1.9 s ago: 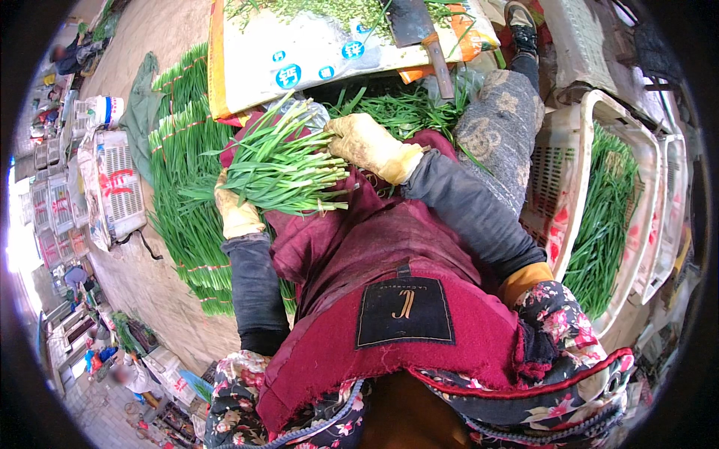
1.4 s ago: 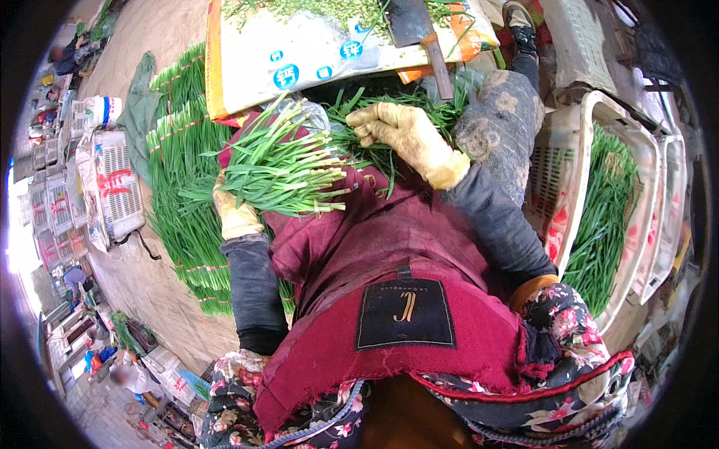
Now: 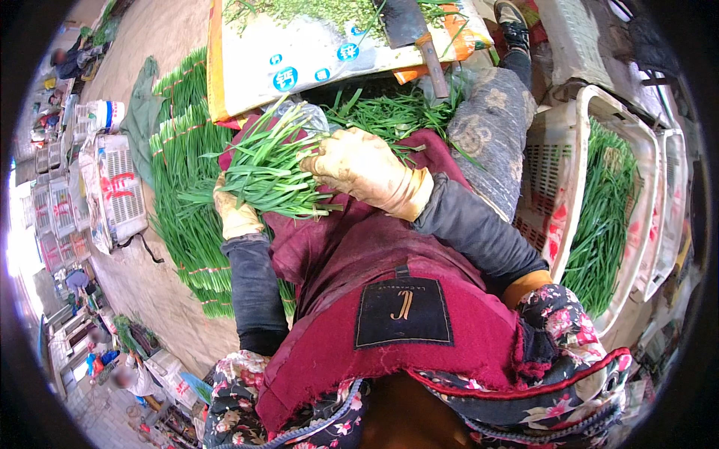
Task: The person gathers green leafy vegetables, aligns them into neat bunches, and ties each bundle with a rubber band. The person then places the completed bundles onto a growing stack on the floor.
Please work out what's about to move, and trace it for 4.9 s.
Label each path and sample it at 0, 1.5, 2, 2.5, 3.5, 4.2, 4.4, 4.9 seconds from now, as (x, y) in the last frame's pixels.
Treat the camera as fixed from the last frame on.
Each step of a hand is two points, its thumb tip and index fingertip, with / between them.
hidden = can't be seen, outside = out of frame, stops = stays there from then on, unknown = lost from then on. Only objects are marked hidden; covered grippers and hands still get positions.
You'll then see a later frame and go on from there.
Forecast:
left hand: (220, 176)/(235, 163) (220, 182)/(234, 166) (221, 179)/(234, 166) (234, 179)/(240, 164) (226, 180)/(238, 165) stops
right hand: (325, 179)/(306, 163) (328, 176)/(326, 156) (334, 167)/(331, 162) (358, 115)/(358, 127) (371, 129)/(359, 134) (333, 158)/(332, 157) (328, 160)/(327, 160) (355, 146)/(349, 151)

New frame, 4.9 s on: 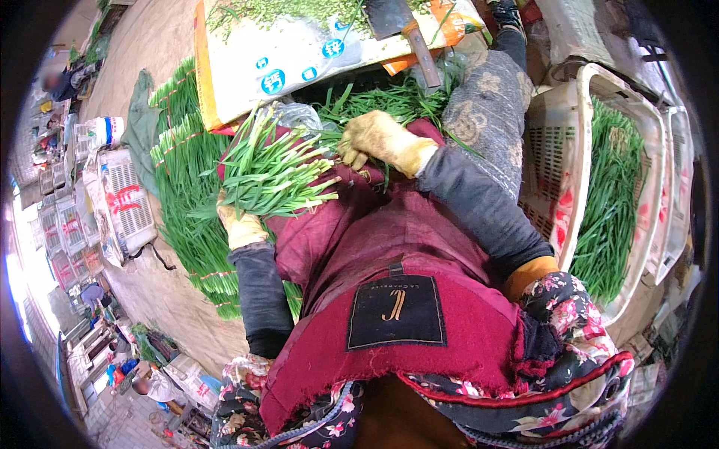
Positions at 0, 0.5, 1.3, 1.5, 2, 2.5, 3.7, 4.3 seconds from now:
bunch of green garlic chives: (270, 174) (269, 173) (265, 165) (266, 168) (256, 195) (257, 205) (261, 203) (263, 202)
left hand: (220, 188)/(233, 173) (220, 190)/(233, 174) (240, 200)/(228, 194) (246, 197)/(231, 189) (219, 218)/(224, 208) (237, 231)/(231, 224) (244, 225)/(239, 217) (244, 221)/(243, 212)
right hand: (347, 144)/(341, 149) (335, 182)/(333, 186) (313, 192)/(318, 175) (329, 185)/(328, 187) (559, 61)/(474, 65) (313, 137)/(303, 141) (332, 174)/(330, 177) (304, 170)/(300, 166)

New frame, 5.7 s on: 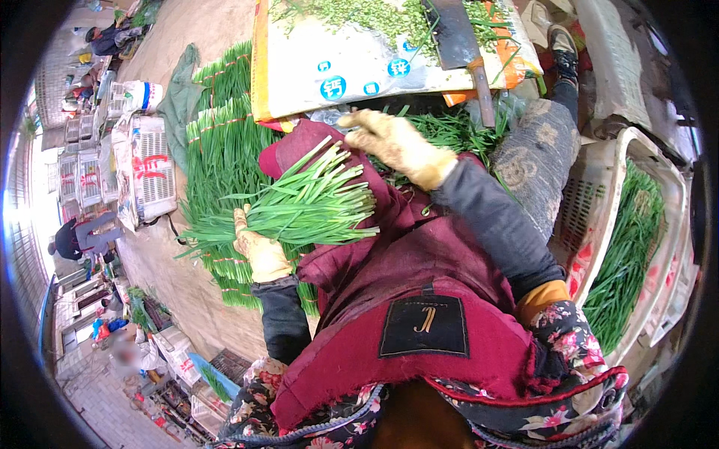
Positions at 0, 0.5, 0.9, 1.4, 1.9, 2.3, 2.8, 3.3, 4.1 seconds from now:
bunch of green garlic chives: (301, 211) (298, 216) (296, 214) (308, 203) (315, 202) (308, 212) (297, 220) (303, 217) (313, 213)
left hand: (235, 212)/(242, 204) (247, 216)/(240, 208) (233, 215)/(244, 209) (259, 199)/(254, 199) (262, 195)/(257, 196) (246, 201)/(249, 196) (240, 200)/(235, 187) (251, 194)/(244, 183) (251, 186)/(244, 170)
right hand: (354, 135)/(350, 136) (373, 142)/(375, 146) (333, 179)/(329, 174) (399, 144)/(399, 154) (403, 175)/(403, 169) (480, 114)/(453, 105) (349, 225)/(335, 169) (373, 250)/(342, 181) (412, 133)/(398, 139)

